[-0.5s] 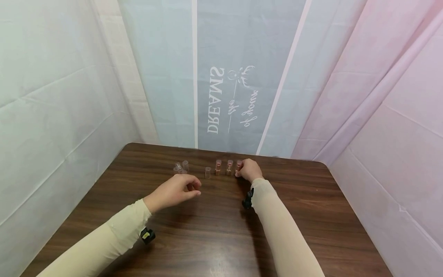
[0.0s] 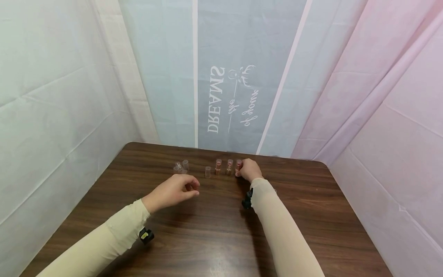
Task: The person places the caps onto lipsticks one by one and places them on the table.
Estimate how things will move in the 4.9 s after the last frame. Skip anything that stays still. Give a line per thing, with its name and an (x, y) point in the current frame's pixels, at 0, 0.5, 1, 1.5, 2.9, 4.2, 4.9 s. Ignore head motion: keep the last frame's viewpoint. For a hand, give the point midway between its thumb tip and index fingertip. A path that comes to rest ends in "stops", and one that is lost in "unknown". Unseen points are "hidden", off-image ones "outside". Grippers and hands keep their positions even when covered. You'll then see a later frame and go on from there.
clear lipstick cap: (177, 170) (177, 170) (177, 170) (177, 170) (178, 171) (192, 179) (196, 184)
rose-gold lipstick tube: hidden hidden hidden (275, 207) (275, 207) (275, 210) (273, 190)
left hand: (202, 194) (197, 190) (187, 188) (174, 177) (178, 171) (192, 180) (196, 185)
right hand: (241, 174) (245, 166) (256, 155) (268, 172) (281, 200) (280, 216) (277, 200)

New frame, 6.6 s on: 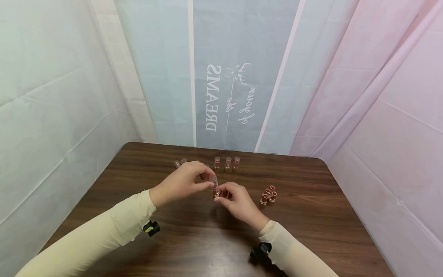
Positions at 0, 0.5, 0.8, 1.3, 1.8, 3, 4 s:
clear lipstick cap: (215, 182) (215, 185) (215, 185) (215, 185) (218, 187) (247, 154) (245, 160)
rose-gold lipstick tube: (216, 192) (215, 192) (215, 192) (214, 193) (217, 194) (245, 161) (244, 166)
left hand: (217, 184) (218, 187) (218, 188) (218, 188) (215, 192) (193, 197) (192, 198)
right hand: (217, 199) (215, 198) (217, 198) (215, 199) (220, 200) (250, 164) (249, 170)

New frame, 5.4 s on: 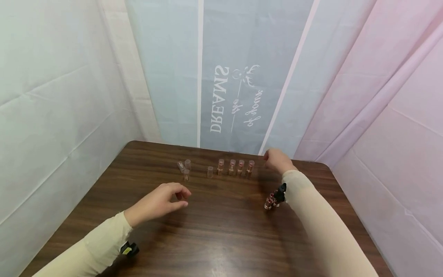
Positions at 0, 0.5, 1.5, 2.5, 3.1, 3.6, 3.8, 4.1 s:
clear lipstick cap: (186, 175) (186, 175) (186, 175) (188, 175) (190, 179) (192, 183) stops
left hand: (191, 203) (192, 198) (188, 179) (191, 175) (193, 178) stops
right hand: (269, 163) (275, 161) (283, 182) (283, 180) (287, 188) (288, 203) (284, 208) (282, 209)

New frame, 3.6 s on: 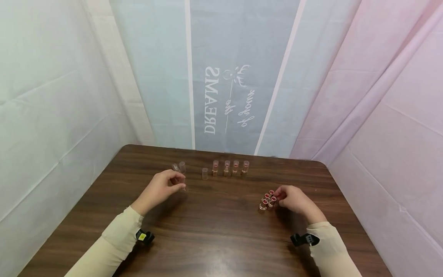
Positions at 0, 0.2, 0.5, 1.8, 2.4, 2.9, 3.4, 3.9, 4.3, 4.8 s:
clear lipstick cap: (183, 185) (183, 185) (182, 185) (182, 184) (185, 187) (192, 190) (212, 190) (225, 195) (227, 197) (228, 198)
rose-gold lipstick tube: (273, 202) (273, 202) (272, 202) (278, 168) (245, 182) (227, 201) (226, 203) stops
left hand: (187, 184) (186, 183) (185, 183) (185, 182) (188, 186) (195, 191) (216, 189) (229, 193) (232, 197) (233, 199)
right hand: (283, 203) (280, 208) (277, 209) (278, 177) (247, 191) (229, 210) stops

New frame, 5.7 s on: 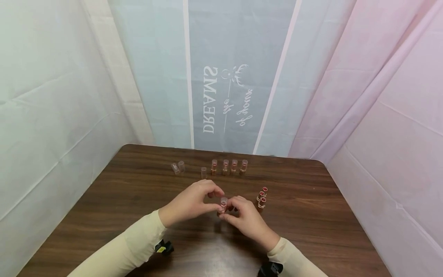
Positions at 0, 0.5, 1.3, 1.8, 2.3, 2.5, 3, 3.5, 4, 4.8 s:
clear lipstick cap: (224, 202) (226, 201) (220, 174) (215, 171) stops
rose-gold lipstick tube: (222, 210) (223, 208) (218, 181) (215, 177) stops
left hand: (225, 205) (206, 202) (181, 181) (179, 180) (177, 178) (178, 179) (181, 183) (187, 189) (191, 193) (207, 170)
right hand: (224, 217) (226, 215) (220, 186) (217, 180) (217, 180) (217, 181) (220, 178) (244, 179) (257, 183) (270, 178)

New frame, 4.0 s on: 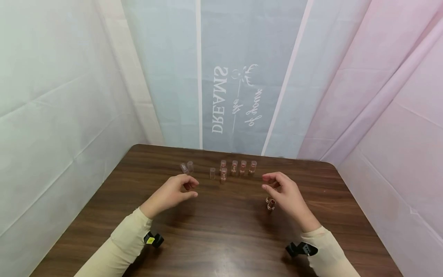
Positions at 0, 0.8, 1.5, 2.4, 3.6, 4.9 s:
clear lipstick cap: (213, 174) (213, 174) (212, 171) (209, 172) (210, 181) (225, 174)
rose-gold lipstick tube: (275, 192) (275, 192) (275, 192) (274, 192) (253, 178) (225, 185)
left hand: (201, 192) (216, 169) (216, 171) (213, 170) (213, 180) (229, 173)
right hand: (268, 183) (281, 178) (281, 185) (276, 198) (254, 186) (227, 192)

